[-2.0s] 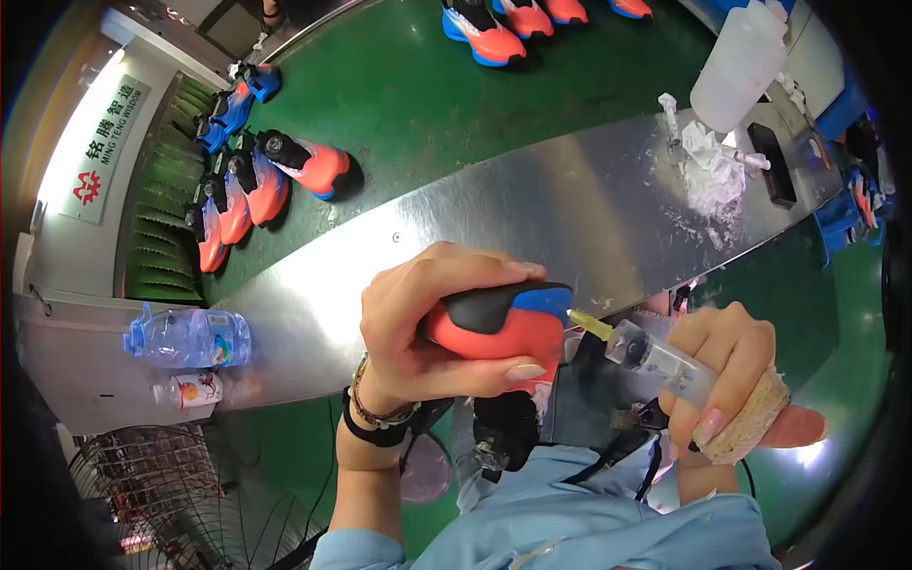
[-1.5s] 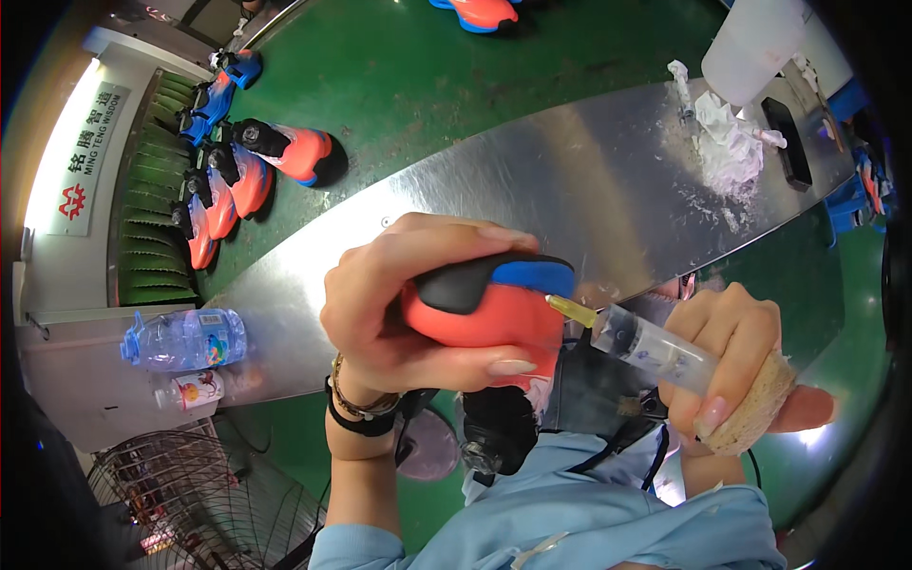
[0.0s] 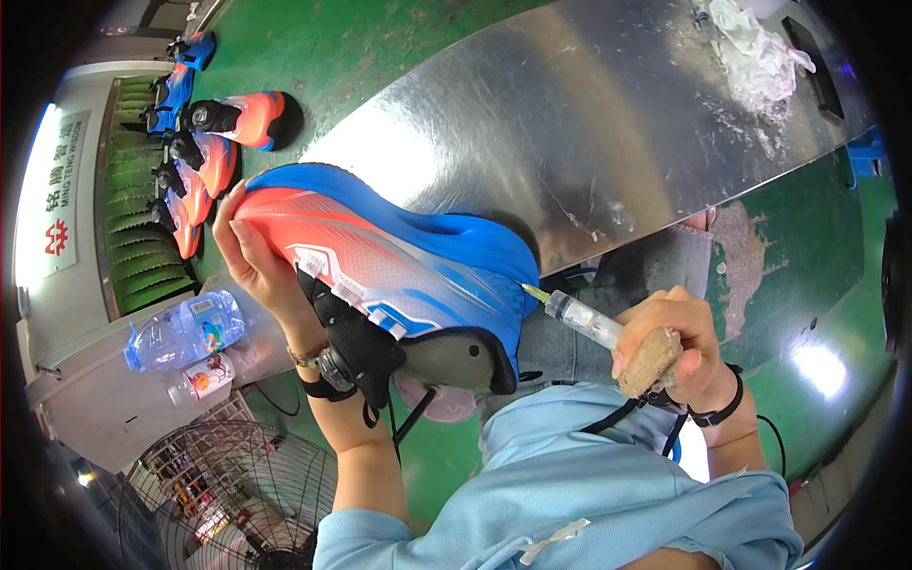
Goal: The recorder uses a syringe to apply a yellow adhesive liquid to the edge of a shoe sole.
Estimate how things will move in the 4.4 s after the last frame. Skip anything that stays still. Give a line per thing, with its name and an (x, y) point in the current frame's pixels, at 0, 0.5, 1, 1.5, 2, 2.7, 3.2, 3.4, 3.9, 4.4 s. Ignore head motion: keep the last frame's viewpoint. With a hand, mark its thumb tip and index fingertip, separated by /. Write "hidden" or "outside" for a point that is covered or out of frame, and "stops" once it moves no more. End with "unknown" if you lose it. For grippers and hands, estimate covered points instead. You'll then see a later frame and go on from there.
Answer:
coral and blue sneaker: (388, 271) (400, 258) (458, 316) (456, 314) (465, 281) (505, 259) (507, 241) (499, 216) (500, 197) (501, 178)
syringe with tape-wrapped grip: (596, 326) (559, 289) (557, 299) (576, 350) (668, 368) (704, 359) (705, 353) (697, 350) (685, 371) (725, 340)
yellow syringe needle: (534, 292) (512, 242) (507, 259) (519, 311) (612, 316) (663, 287) (675, 274) (671, 265) (661, 282) (710, 260)
left hand: (229, 220)/(236, 188) (281, 281)/(287, 261) (454, 415)/(459, 364) (489, 414)/(500, 334) (554, 345)/(578, 282) (573, 317)/(594, 216) (580, 282)/(594, 196) (576, 248)/(595, 182) (566, 224)/(596, 209) (583, 216)/(602, 206)
right hand: (688, 369)/(619, 356) (628, 333)/(565, 320) (621, 302)/(568, 324) (652, 355)/(596, 381) (766, 408)/(680, 398) (775, 448)/(702, 402) (736, 463)/(697, 401) (711, 474)/(688, 401) (690, 497)/(672, 422) (737, 468)/(716, 389)

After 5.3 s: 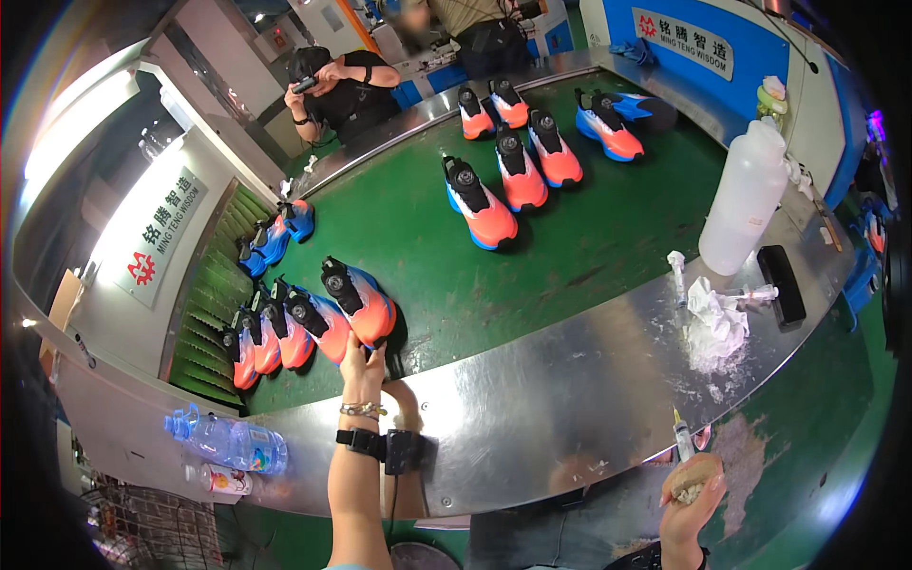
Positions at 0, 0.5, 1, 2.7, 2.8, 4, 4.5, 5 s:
coral and blue sneaker: (359, 302) (340, 306) stops
coral and blue sneaker: (480, 204) (480, 204) (469, 208) (521, 518) (520, 517) (483, 464) (479, 448) (473, 444)
syringe with tape-wrapped grip: (687, 450) (709, 409) (728, 407) (640, 522) (635, 519) (570, 492) (586, 503) (590, 493)
yellow syringe needle: (677, 418) hidden hidden (583, 490) (578, 488) (532, 474) (553, 483) (569, 471)
left hand: (349, 330)/(355, 331) (333, 350)/(330, 346) (470, 222)/(475, 235) (557, 508)/(550, 447) (557, 509)/(550, 448) (445, 404)/(446, 363) (396, 362)/(409, 336) (394, 369)/(408, 374)
right hand: (724, 472)/(688, 475) (739, 425)/(708, 427) (755, 416)/(732, 421) outside/(667, 558) (763, 567)/(664, 556) (629, 502)/(583, 510) (621, 519)/(593, 520) (613, 517)/(592, 514)

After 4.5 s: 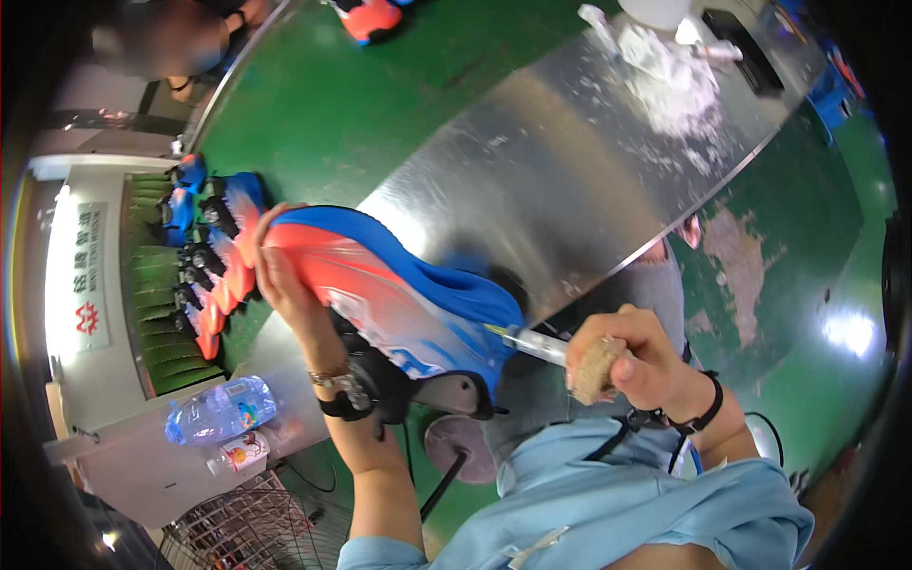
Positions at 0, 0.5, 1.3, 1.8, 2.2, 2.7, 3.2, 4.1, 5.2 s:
coral and blue sneaker: (392, 306) (396, 303) (431, 338) (459, 347) (463, 330) (486, 306) (485, 272) (331, 189) (260, 208)
syringe with tape-wrapped grip: (553, 351) (557, 333) (517, 329) (533, 367) (592, 395) (654, 370) (637, 367) (718, 270) (590, 372)
yellow syringe needle: (496, 331) (514, 306) (485, 303) (496, 341) (546, 362) (610, 320) (606, 301) (698, 205) (492, 342)
left hand: (267, 245)/(281, 209) (290, 253)/(313, 250) (402, 427)/(407, 414) (473, 440)/(478, 393) (520, 414)/(540, 352) (551, 352)/(565, 263) (544, 302)/(567, 233) (316, 211)/(357, 208) (444, 332)/(496, 279)
right hand: (607, 372)/(574, 372) (596, 367)/(572, 362) (534, 355)/(533, 363) (554, 400)/(550, 393) (656, 461)/(616, 421) (740, 495)/(670, 417) (673, 530)/(643, 423) (733, 392)/(718, 313) (662, 344)/(617, 389)

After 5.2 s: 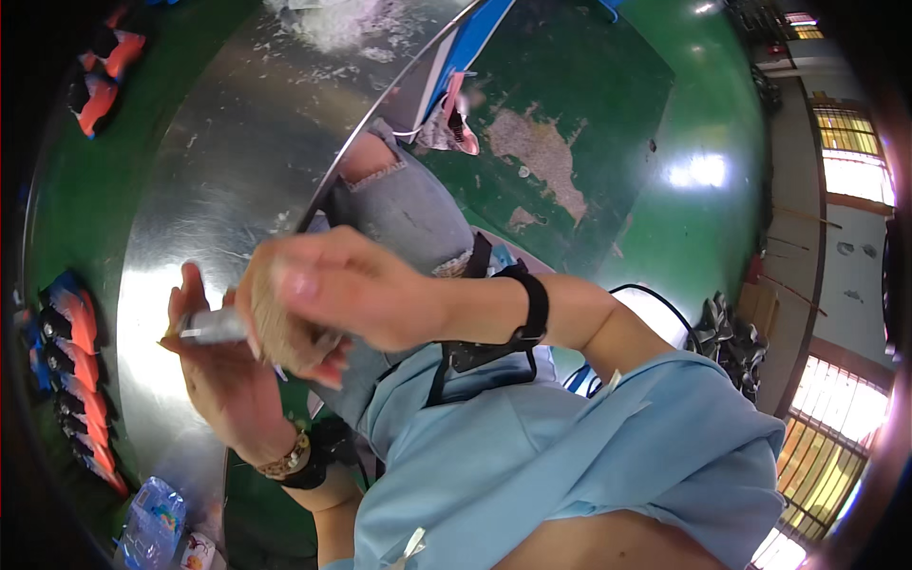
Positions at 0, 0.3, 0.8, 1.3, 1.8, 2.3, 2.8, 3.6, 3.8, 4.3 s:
syringe with tape-wrapped grip: (228, 326) (235, 384) (281, 265) (220, 253) outside hidden hidden hidden hidden hidden
yellow syringe needle: (170, 339) (183, 376) hidden hidden hidden hidden hidden hidden hidden (217, 275)
left hand: (170, 350)/(191, 279) (189, 370)/(196, 330) (178, 407)/(178, 383) (179, 372)/(190, 350) (200, 345)/(214, 334) (211, 334)/(217, 345) (219, 322)/(223, 336) (236, 312)/(218, 317) (227, 293)/(208, 299) (220, 292)/(192, 279)
right hand: (289, 257)/(303, 330) (273, 408)/(260, 403) (296, 308)/(300, 298) (231, 314)/(244, 263) unknown

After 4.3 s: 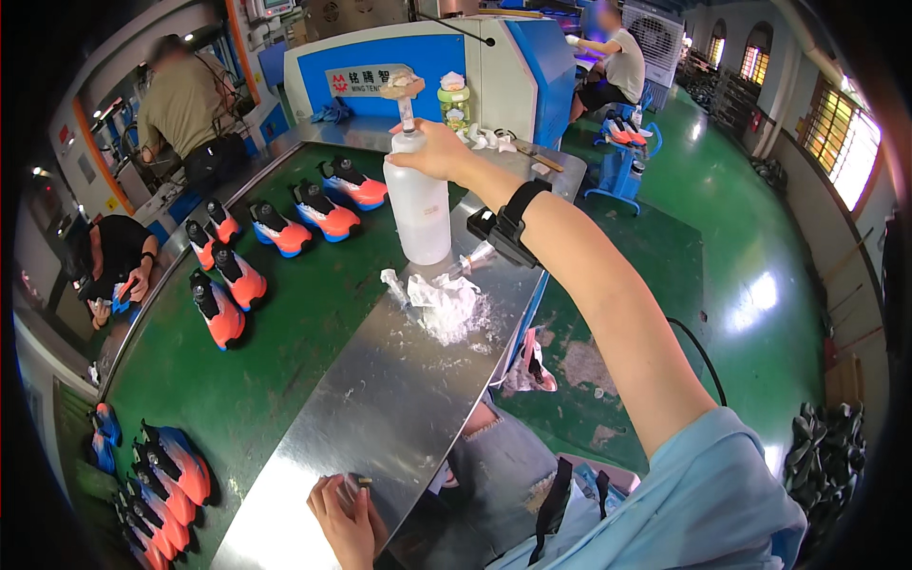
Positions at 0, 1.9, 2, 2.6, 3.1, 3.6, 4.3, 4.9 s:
syringe with tape-wrapped grip: (406, 110) (586, 438) (589, 441) (556, 433) (544, 435) (550, 441) (559, 440) (548, 448)
large translucent white plastic bottle: (419, 199) (573, 547) (590, 541) (592, 519) (574, 527) (563, 540) (571, 547) (542, 557)
left hand: (365, 494)/(339, 481) (595, 453)/(591, 425) (594, 452)/(590, 429) (561, 440)/(555, 430) (546, 442)/(541, 430) (551, 447)/(547, 436) (559, 452)/(550, 441) (550, 455)/(544, 446)
right hand: (390, 166)/(399, 134) (597, 452)/(572, 466) (600, 449)/(574, 463) (567, 435)/(548, 453) (560, 416)/(540, 437) (536, 430)/(532, 439) (549, 416)/(544, 406) (544, 417)/(542, 410)

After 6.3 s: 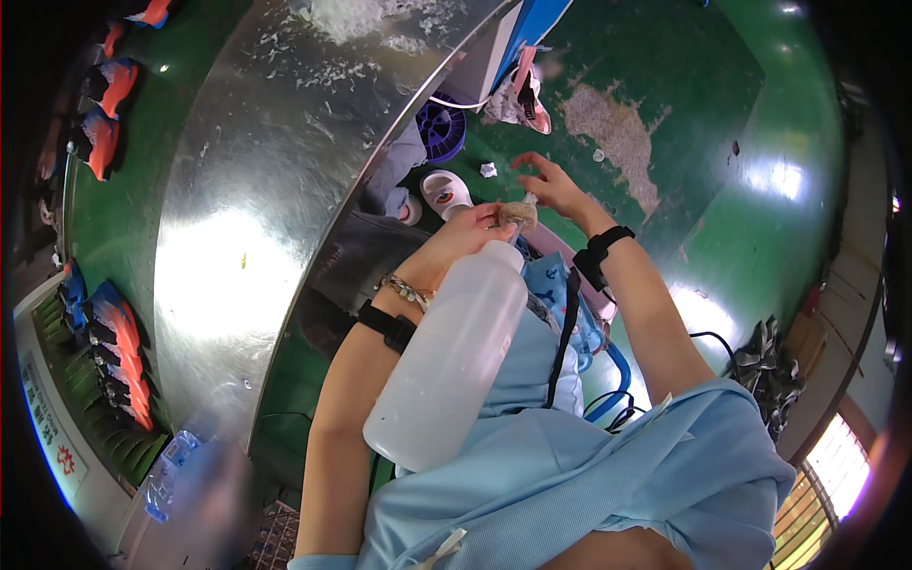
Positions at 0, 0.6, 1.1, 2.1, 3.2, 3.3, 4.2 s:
syringe with tape-wrapped grip: (514, 222) (513, 220) (512, 217) (506, 213) (506, 205) stops
large translucent white plastic bottle: (447, 358) (447, 356) (449, 355) (453, 347) (454, 339) stops
left hand: (513, 231)/(512, 213) (512, 223)/(517, 209) (512, 224)/(514, 206) (508, 218)/(507, 203) (498, 203)/(502, 195) stops
right hand: (521, 182)/(514, 167) (520, 182)/(510, 174) (520, 177)/(515, 190) (512, 179)/(511, 190) (508, 172)/(508, 178) (508, 172)/(507, 178) (496, 178)/(499, 180)

